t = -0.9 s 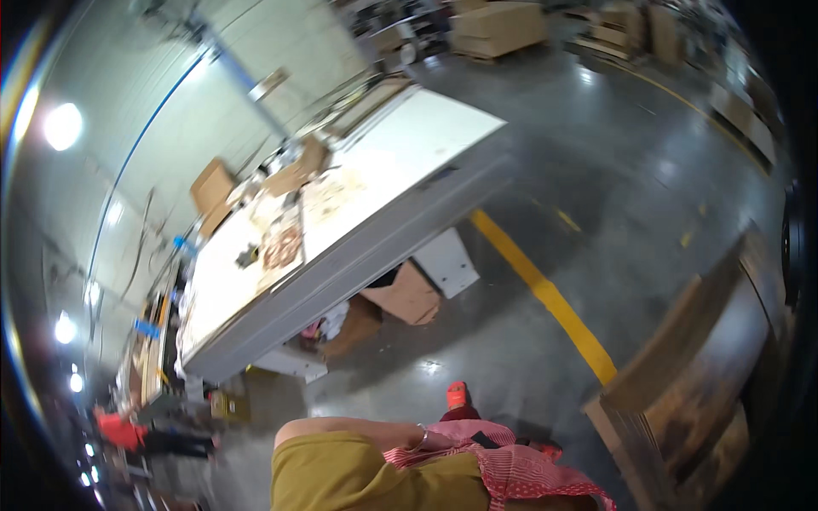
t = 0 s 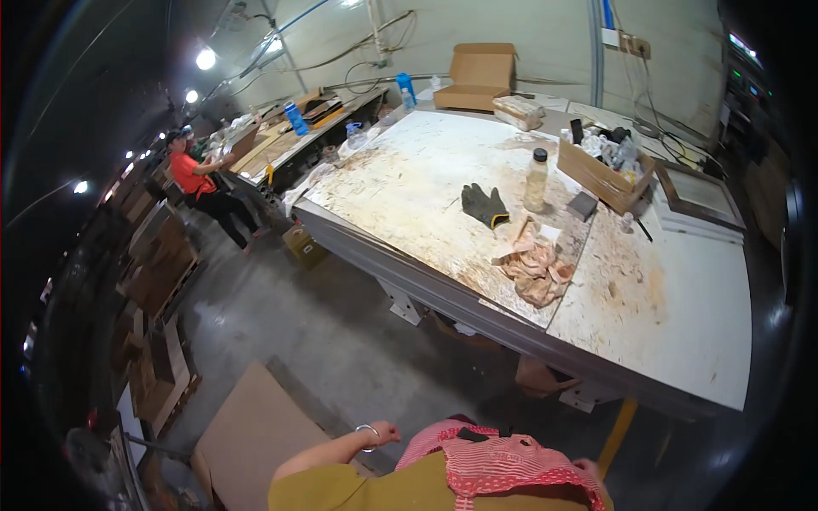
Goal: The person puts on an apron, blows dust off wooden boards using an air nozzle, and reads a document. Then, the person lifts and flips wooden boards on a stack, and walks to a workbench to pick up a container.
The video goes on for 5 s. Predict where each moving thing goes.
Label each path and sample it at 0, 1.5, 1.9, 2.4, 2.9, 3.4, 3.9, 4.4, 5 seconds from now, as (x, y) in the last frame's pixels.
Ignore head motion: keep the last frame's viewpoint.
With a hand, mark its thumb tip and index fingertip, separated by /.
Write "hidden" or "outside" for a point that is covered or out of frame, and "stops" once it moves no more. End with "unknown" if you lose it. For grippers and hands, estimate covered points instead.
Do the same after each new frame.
left hand: (400, 440)/(397, 437) (320, 163)/(317, 164) (341, 164)/(328, 151) (341, 167)/(329, 148) (332, 170)/(331, 155) (336, 168)/(338, 159) (338, 159)/(339, 158) (338, 161)/(338, 158) (334, 153)/(334, 156)
right hand: (567, 469)/(568, 469) (421, 237)/(430, 241) (395, 247)/(403, 253) (382, 259)/(388, 267) (346, 183)/(348, 185) (318, 191)/(314, 183) (320, 189)/(318, 187) (340, 164)/(349, 157) (346, 166)/(346, 165)

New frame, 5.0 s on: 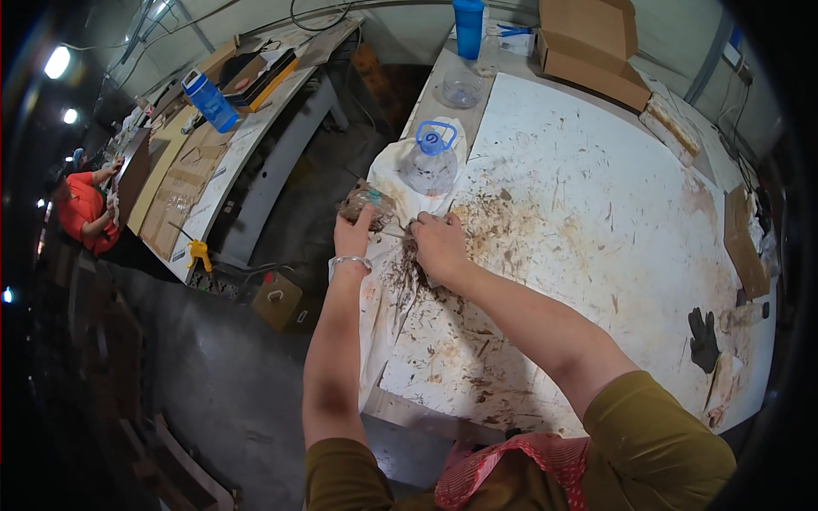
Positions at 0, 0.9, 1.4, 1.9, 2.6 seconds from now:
small brown-stained open container: (366, 206) (266, 230) (206, 346) (229, 458) (222, 463)
left hand: (369, 205)/(362, 204) (289, 236)/(241, 222) (231, 338)/(197, 345) (242, 439)/(212, 451) (233, 449)/(219, 458)
right hand: (424, 243)/(419, 237) (417, 249)/(418, 227) (474, 404)/(466, 403) (522, 463)/(518, 461) (487, 467)/(479, 461)

